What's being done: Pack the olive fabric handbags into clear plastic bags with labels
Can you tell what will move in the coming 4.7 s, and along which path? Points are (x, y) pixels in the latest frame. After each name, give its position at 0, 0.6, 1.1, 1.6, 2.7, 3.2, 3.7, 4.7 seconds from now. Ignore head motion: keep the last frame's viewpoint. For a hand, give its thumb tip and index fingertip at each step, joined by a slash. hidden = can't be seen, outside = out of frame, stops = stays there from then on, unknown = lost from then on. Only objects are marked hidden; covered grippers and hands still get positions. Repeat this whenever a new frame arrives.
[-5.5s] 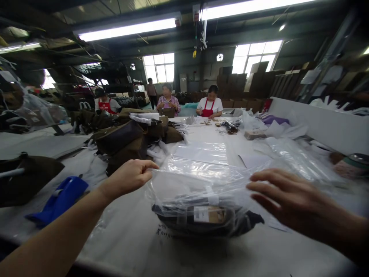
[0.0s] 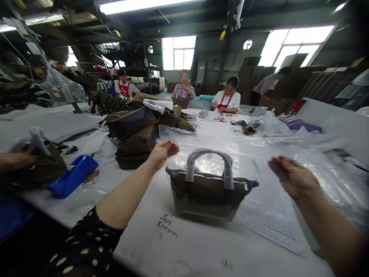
olive handbag in clear plastic bag: (209, 192) (205, 204) (227, 192) (252, 179) (252, 179) (252, 179) (252, 179) (187, 204)
white sheet of small labels: (271, 223) (271, 223) (271, 223) (266, 218) (279, 225) (277, 214) (278, 219) (261, 223)
left hand: (171, 141)/(174, 147) (173, 213)/(174, 225) unknown
right hand: (285, 164)/(287, 161) (263, 239)/(258, 245) (300, 256)/(288, 255) (277, 227)/(272, 221) (273, 213)/(267, 210) unknown

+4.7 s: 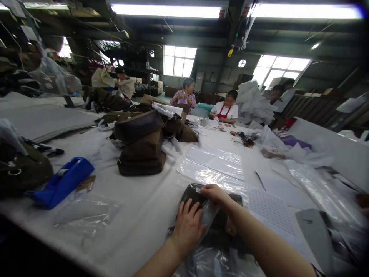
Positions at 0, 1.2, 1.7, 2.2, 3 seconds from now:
olive handbag in clear plastic bag: (210, 223) hidden (238, 214) (227, 230) (245, 233)

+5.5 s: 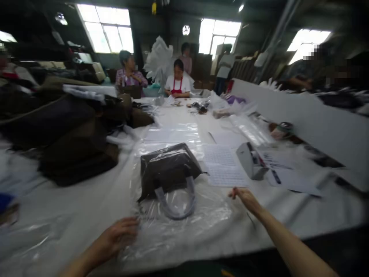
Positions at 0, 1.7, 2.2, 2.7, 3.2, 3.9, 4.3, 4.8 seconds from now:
strip of clear tape: hidden hidden (260, 163) (267, 176) (175, 191) hidden hidden hidden
right hand: (231, 191)/(231, 200) (246, 195)/(242, 194) (262, 162)/(264, 158) (267, 181)/(274, 184) (178, 187)/(181, 186) (217, 191)/(206, 198) (211, 217)/(205, 219) (203, 199)/(199, 200)

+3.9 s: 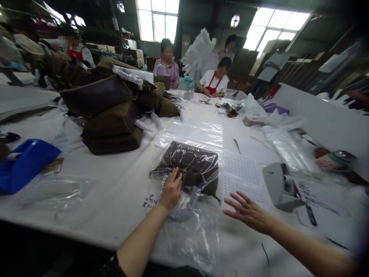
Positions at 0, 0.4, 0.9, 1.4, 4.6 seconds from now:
olive handbag in clear plastic bag: (189, 169) (190, 174) (190, 176) (190, 196) (188, 198)
left hand: (180, 182)/(183, 174) (166, 232)/(185, 220) (181, 244)/(180, 226) (149, 232)/(152, 237) (178, 209)/(173, 193)
right hand: (235, 205)/(221, 208) (222, 229)/(215, 228) (218, 208)/(213, 207) (204, 221)/(208, 228) (187, 169)/(188, 155)

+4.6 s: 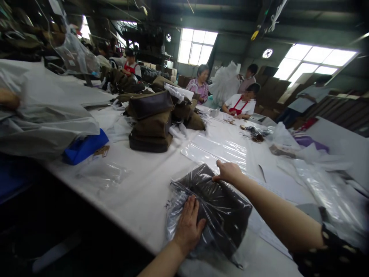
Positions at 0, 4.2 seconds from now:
olive handbag with wrapped handles: (150, 105) (225, 227)
left hand: (201, 220)/(198, 202) (212, 272)/(212, 259)
right hand: (214, 182)/(216, 169) (238, 177)/(232, 168)

